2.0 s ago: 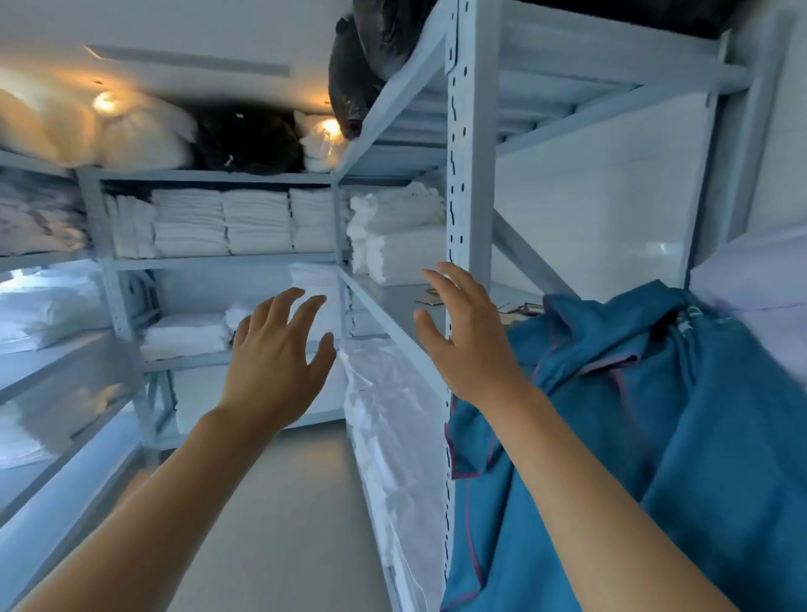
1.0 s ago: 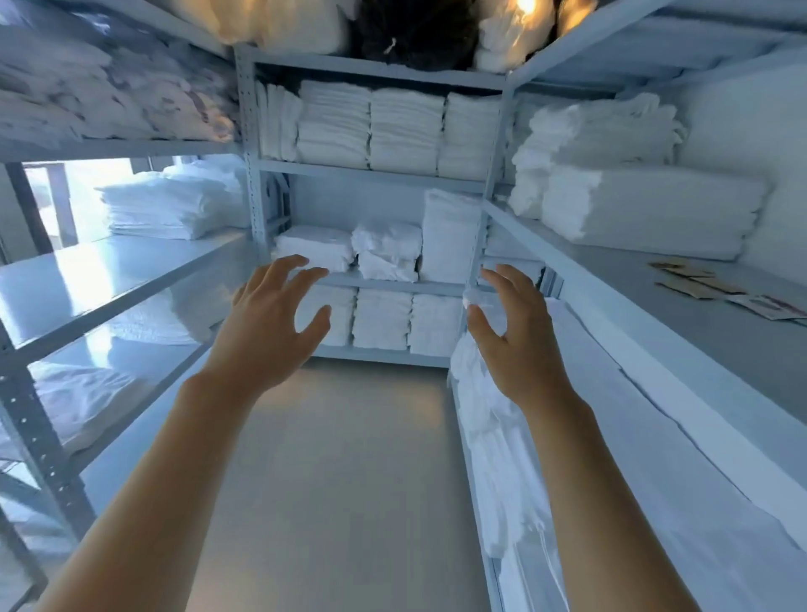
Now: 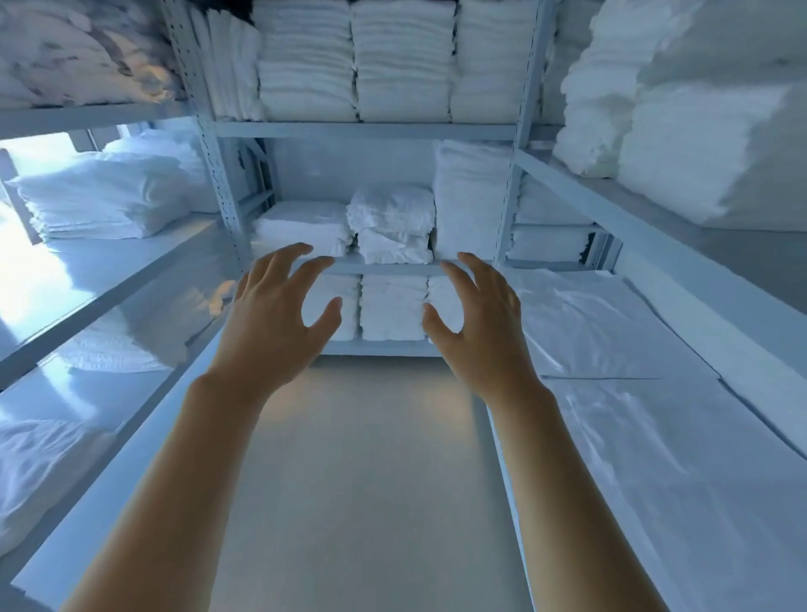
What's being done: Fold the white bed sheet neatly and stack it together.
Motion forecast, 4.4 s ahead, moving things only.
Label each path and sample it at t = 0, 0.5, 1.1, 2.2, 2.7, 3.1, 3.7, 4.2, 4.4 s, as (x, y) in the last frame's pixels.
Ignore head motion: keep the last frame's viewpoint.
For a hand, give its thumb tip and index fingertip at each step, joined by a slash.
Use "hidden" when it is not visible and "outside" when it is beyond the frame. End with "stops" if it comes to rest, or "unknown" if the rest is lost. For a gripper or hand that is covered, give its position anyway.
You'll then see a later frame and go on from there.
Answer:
left hand: (335, 300)/(327, 263) (408, 272)/(403, 251) (411, 226)/(414, 213) (502, 250)/(509, 247) (529, 276)/(541, 272) (541, 323)/(557, 320) (523, 375)/(555, 367) (534, 356)/(557, 347) (535, 341)/(555, 336)
right hand: (429, 303)/(443, 263) (481, 269)/(494, 249) (445, 228)/(460, 214) (530, 264)/(548, 263) (548, 292)/(567, 296) (558, 329)/(574, 332) (572, 364)/(589, 364) (590, 361)/(613, 366) (606, 357)/(631, 364)

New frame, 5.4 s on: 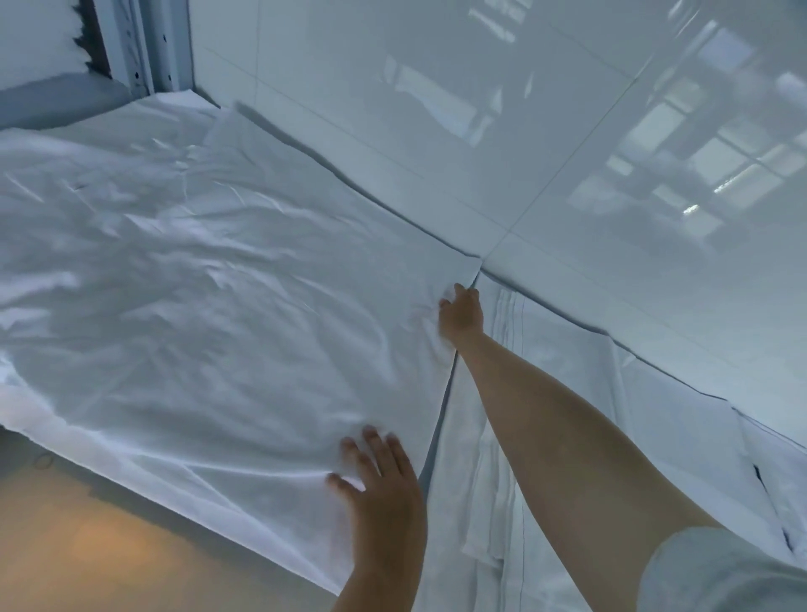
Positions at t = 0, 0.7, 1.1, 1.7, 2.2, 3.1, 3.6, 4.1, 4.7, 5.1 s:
white bed sheet: (221, 309) (156, 279) (72, 230) (55, 243) (58, 238) (212, 331) (204, 321) (204, 316) (164, 293) (180, 279)
left hand: (399, 498)/(377, 462) (297, 406)/(308, 383) (160, 320)/(168, 292) outside outside (61, 350)/(70, 294) outside (37, 339)/(10, 348) (36, 316)/(8, 328) outside
right hand: (450, 300)/(460, 287) (433, 224)/(441, 202) (358, 153)/(374, 131) (132, 22)/(154, 8) (113, 175)/(147, 158) (263, 271)/(284, 248) (176, 304)/(191, 268) (155, 221)/(195, 218) (236, 190)/(244, 188) (215, 161)/(229, 164)

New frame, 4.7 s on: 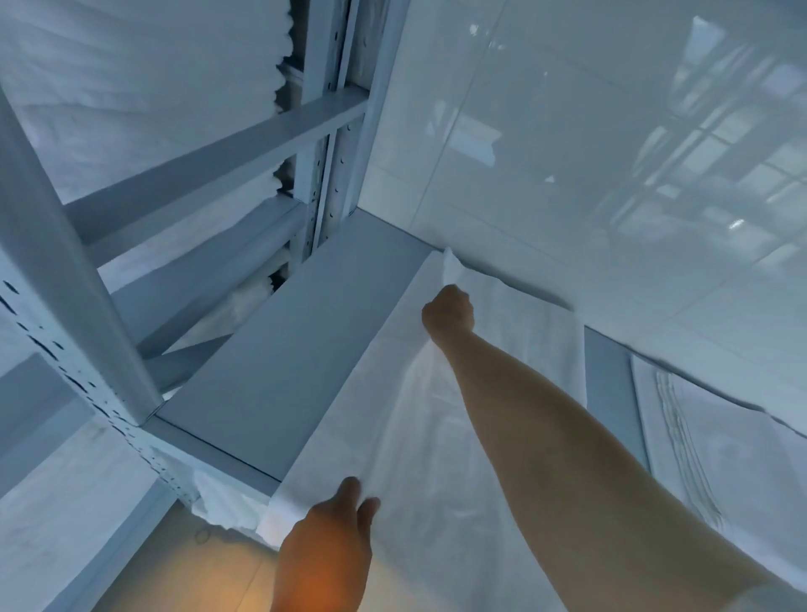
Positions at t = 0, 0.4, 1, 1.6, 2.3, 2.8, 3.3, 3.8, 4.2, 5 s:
white bed sheet: (448, 442) (425, 409) (414, 414) (458, 450) (465, 460) (465, 501) (491, 504) (496, 523) (487, 509) (704, 328)
left hand: (377, 484)/(357, 497) (285, 393)/(279, 412) (266, 411)/(266, 385) (385, 467)/(384, 424) (437, 414)/(438, 374) (427, 479)/(429, 431) (439, 521)/(452, 468) outside/(440, 524) (369, 587)/(428, 518) (578, 266)/(632, 242)
right hand: (443, 311)/(443, 306) (420, 284)/(421, 280) (383, 323)/(395, 297) (397, 378)/(400, 339) (522, 404)/(532, 373) (528, 466)/(537, 428) (560, 552)/(560, 502) outside/(563, 568) outside/(556, 568) outside

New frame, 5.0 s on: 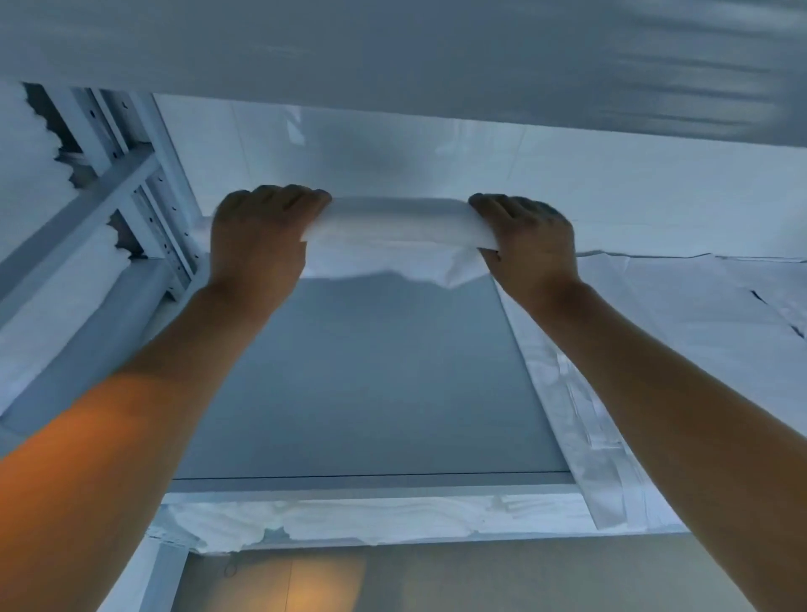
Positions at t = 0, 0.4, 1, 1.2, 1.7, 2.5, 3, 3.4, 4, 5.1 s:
white bed sheet: (391, 233) (374, 397) (381, 401) (381, 399) (373, 401) (371, 402) (355, 415) (355, 424) (347, 428) (343, 387)
left hand: (284, 232)/(314, 200) (330, 507)/(337, 455) (318, 397)/(283, 373) (313, 388)/(272, 379) (270, 400)/(266, 413) (266, 424)/(261, 435) (269, 452)/(231, 440) (294, 439)/(286, 386) (324, 433)/(311, 395) (341, 418)/(341, 382)
right hand: (493, 241)/(482, 206) (472, 475)/(440, 421) (416, 403)/(417, 370) (408, 402)/(411, 369) (384, 402)/(393, 369) (393, 402)/(401, 370) (405, 405)/(402, 372) (412, 402)/(408, 365) (391, 382)/(389, 349) (382, 373)/(393, 340)

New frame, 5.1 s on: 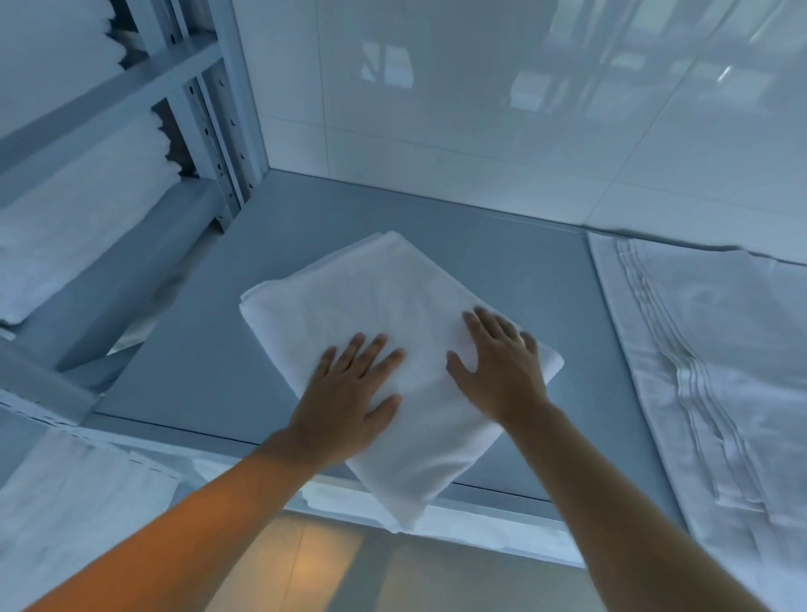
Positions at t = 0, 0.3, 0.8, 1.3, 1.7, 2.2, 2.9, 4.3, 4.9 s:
white bed sheet: (397, 360) (393, 351) (332, 313) (304, 299) (333, 278) stops
white bed sheet: (731, 404) (731, 404) (731, 404) (731, 404) (731, 404) outside outside outside outside
left hand: (394, 399)/(399, 354) (363, 358)/(380, 325) (289, 345)/(287, 308) (326, 331)/(324, 294) (635, 396)/(619, 354) (788, 466)/(759, 421) (612, 430)/(609, 388) outside outside
right hand: (452, 352)/(469, 313) (439, 373)/(445, 324) (344, 333)/(371, 296) (378, 329)/(392, 296) (690, 402)/(695, 369) outside (646, 437)/(659, 398) outside outside

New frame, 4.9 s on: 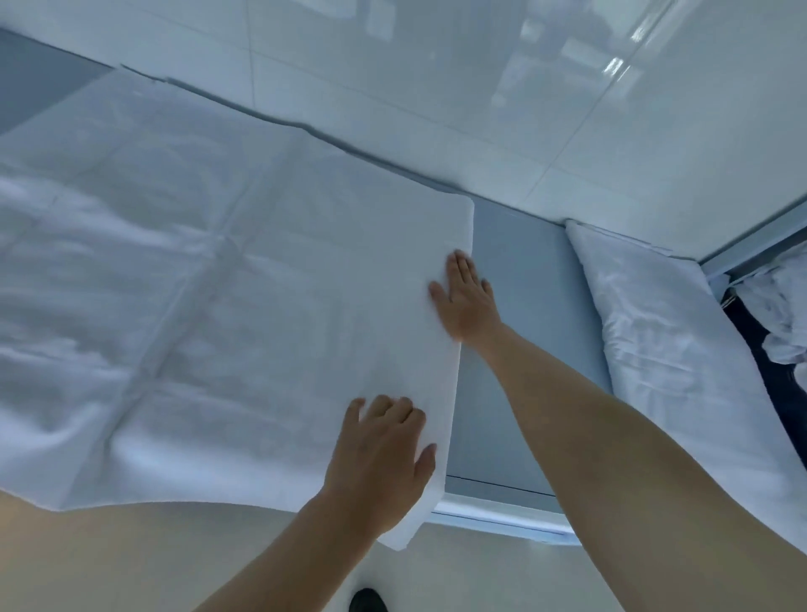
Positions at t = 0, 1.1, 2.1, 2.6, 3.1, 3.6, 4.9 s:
white bed sheet: (214, 309) (199, 308) (162, 304) (158, 301) (170, 307) (210, 338) (243, 351)
left hand: (431, 438)/(421, 425) (414, 439)/(419, 420) (238, 358)/(223, 394) outside outside outside (28, 347)/(71, 296)
right hand: (434, 283)/(456, 256) (460, 245)/(467, 233) (379, 172)/(388, 158) (146, 5)/(161, 1) (29, 150)/(71, 153) (71, 212)/(111, 185) (201, 373)/(238, 327)

